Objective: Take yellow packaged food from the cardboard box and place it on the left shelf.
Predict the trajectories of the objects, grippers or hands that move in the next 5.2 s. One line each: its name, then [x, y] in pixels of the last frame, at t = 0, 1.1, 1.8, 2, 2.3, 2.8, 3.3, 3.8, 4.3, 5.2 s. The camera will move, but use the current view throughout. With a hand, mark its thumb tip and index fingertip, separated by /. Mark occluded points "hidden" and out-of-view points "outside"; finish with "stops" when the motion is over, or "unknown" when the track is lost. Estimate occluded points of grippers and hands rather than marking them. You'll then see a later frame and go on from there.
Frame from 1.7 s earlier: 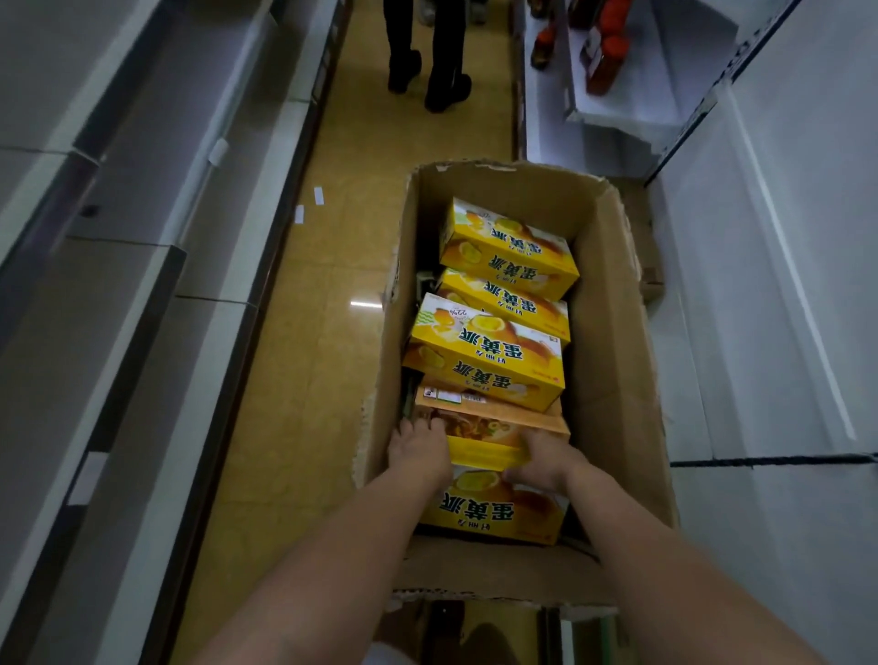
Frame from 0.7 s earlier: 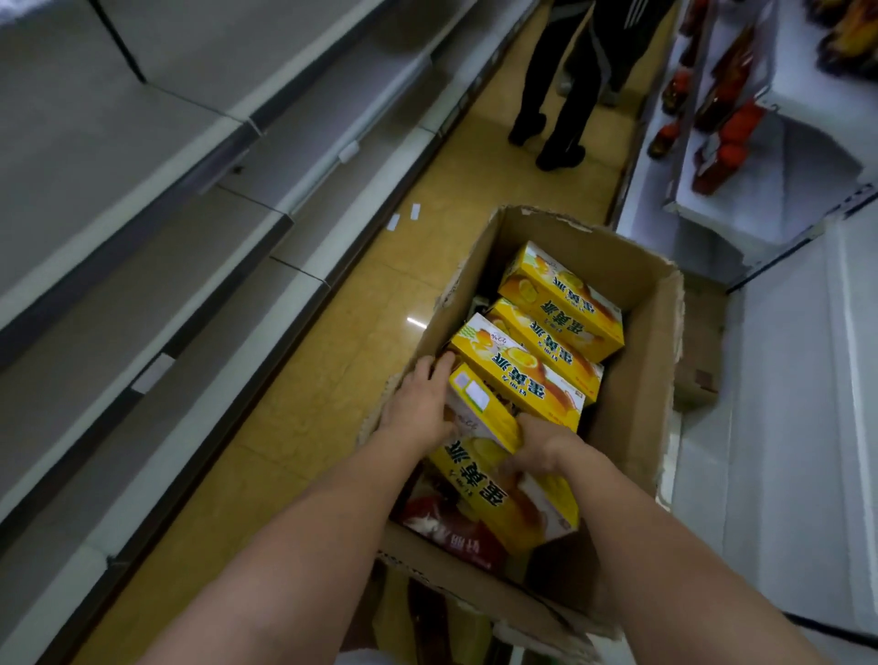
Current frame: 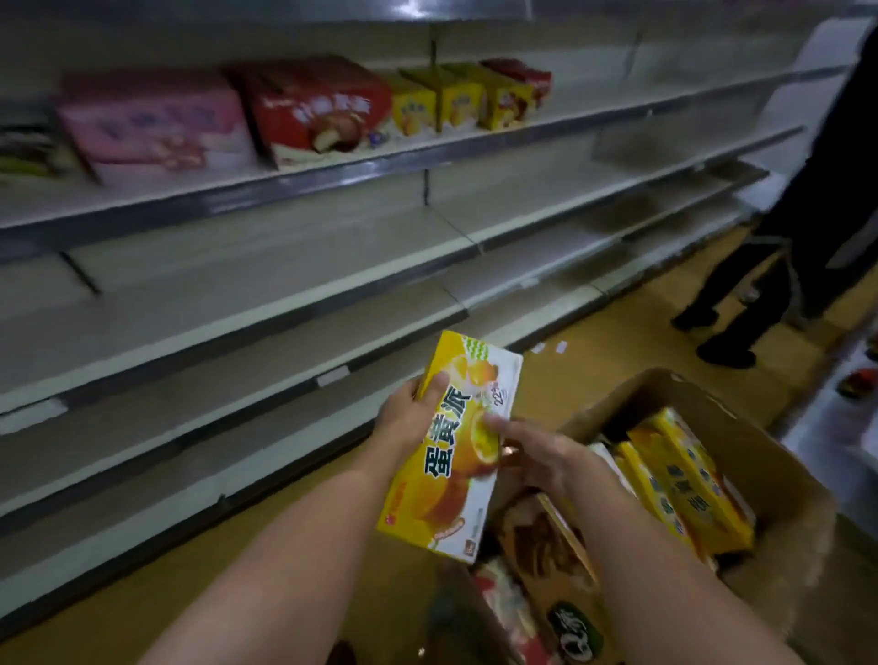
yellow egg-yolk pie box: [451, 446] outside outside outside outside outside outside outside outside outside
left hand: [446, 369]/[440, 389] outside outside outside outside outside outside outside outside outside
right hand: [476, 421]/[476, 434] outside outside outside outside outside outside outside outside outside

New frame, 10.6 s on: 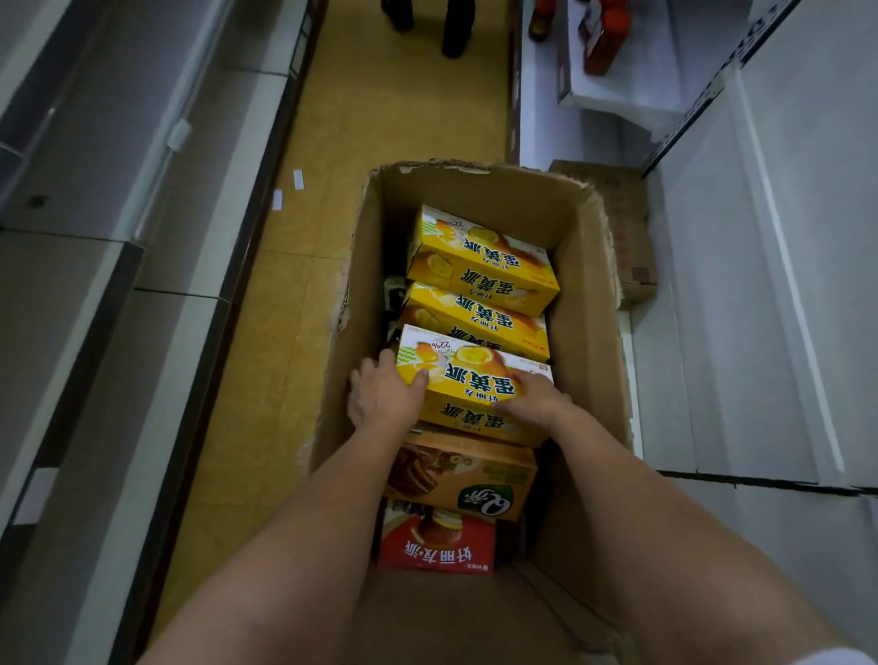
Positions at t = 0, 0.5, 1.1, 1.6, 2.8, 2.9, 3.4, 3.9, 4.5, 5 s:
yellow egg-yolk pie box: [471, 383] [466, 393] [438, 467] outside hidden hidden hidden hidden hidden hidden
left hand: [420, 364]/[390, 358] [411, 361]/[392, 360] [330, 419]/[275, 407] outside unknown
right hand: [486, 403]/[508, 371] [486, 373]/[521, 367] [396, 420]/[420, 427] outside/[138, 503] unknown

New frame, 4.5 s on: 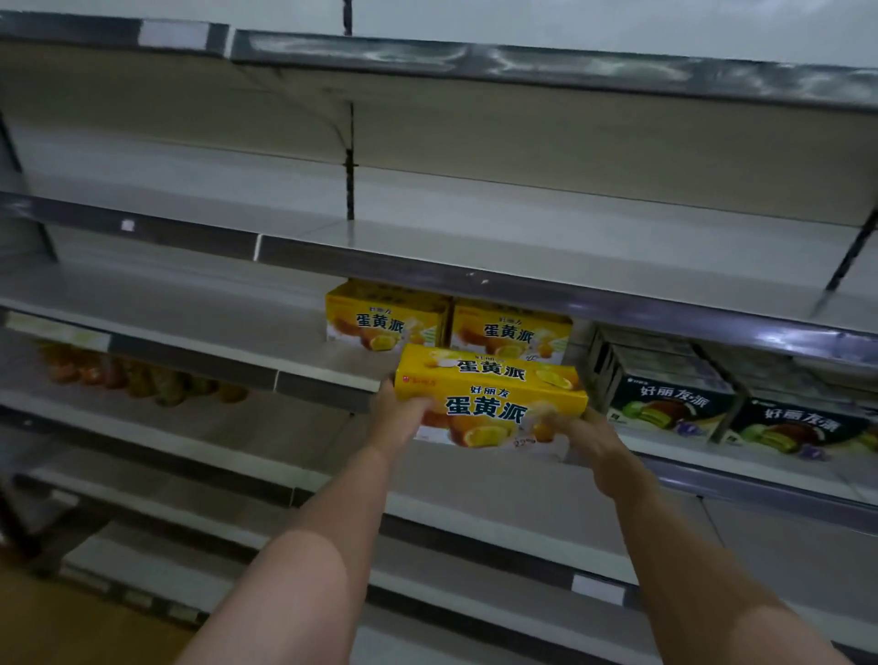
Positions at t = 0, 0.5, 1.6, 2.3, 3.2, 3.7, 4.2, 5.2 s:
yellow egg-yolk pie box: [488, 402] [505, 379] [511, 354] [509, 347] [509, 347] [507, 350] stops
left hand: [442, 404]/[424, 379] [460, 373]/[443, 368] [475, 348]/[452, 336] [458, 348]/[449, 341] [442, 339]/[419, 330] [503, 347]/[503, 344] [600, 393]/[586, 361] [619, 410]/[603, 372]
right hand: [539, 421]/[543, 414] [544, 384]/[556, 382] [545, 356]/[548, 357] [530, 353]/[549, 348] [537, 358]/[545, 357] [572, 353]/[591, 340] [584, 342]/[596, 341] [655, 351]/[655, 372]

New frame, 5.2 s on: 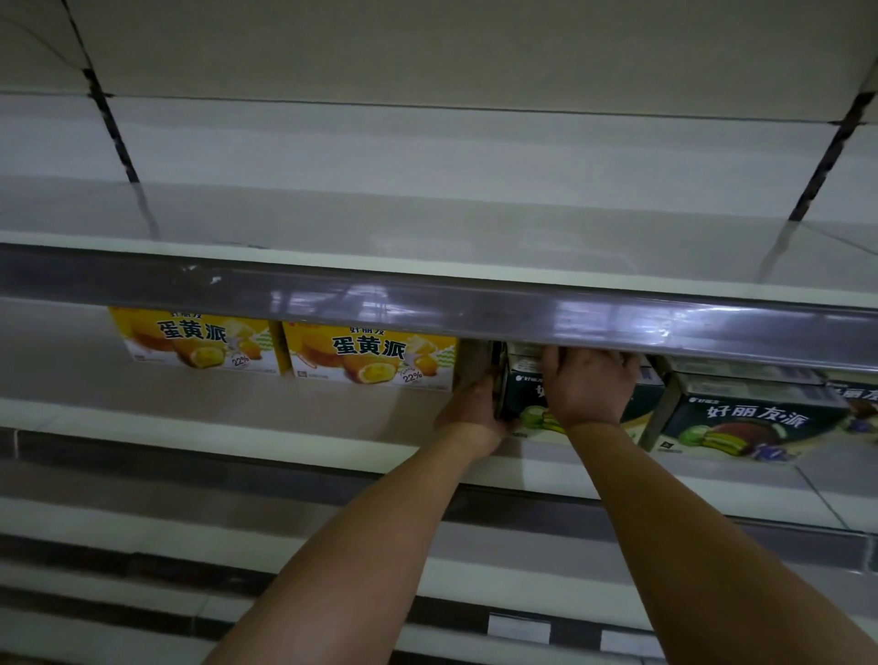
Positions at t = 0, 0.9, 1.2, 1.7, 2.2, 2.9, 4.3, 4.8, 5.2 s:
left hand: [519, 421]/[502, 366] [511, 402]/[506, 393] [631, 513]/[623, 503] outside unknown
right hand: [555, 340]/[564, 365] [664, 466]/[694, 459] outside unknown

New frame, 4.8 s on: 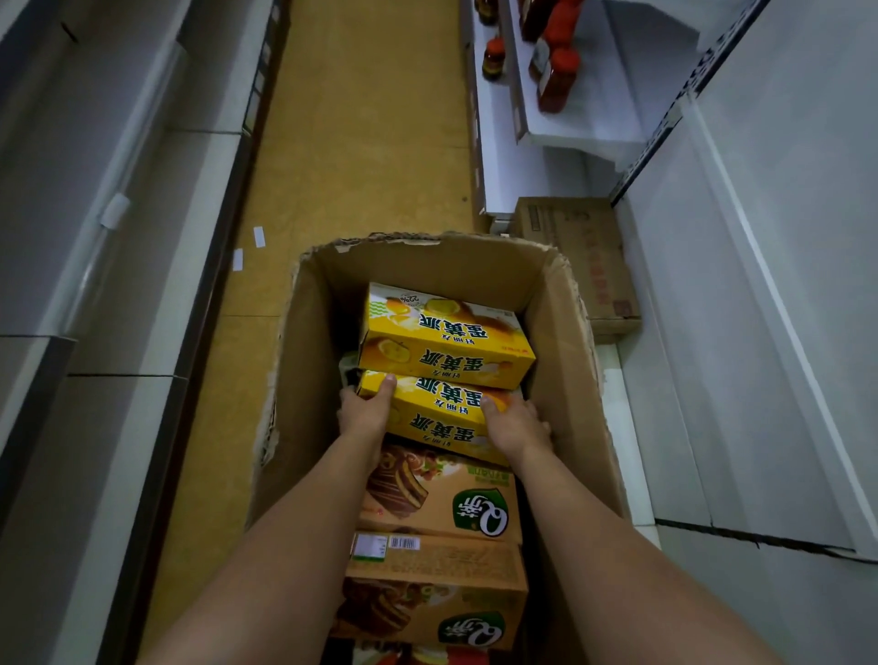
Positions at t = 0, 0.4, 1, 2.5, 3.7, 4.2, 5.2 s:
yellow egg-yolk pie box: [439, 413] [433, 429] [477, 500] hidden hidden hidden hidden
left hand: [390, 373]/[361, 384] [369, 382]/[347, 389] [393, 410]/[356, 395] unknown
right hand: [487, 394]/[509, 391] [490, 405]/[514, 409] [457, 407]/[449, 445] unknown

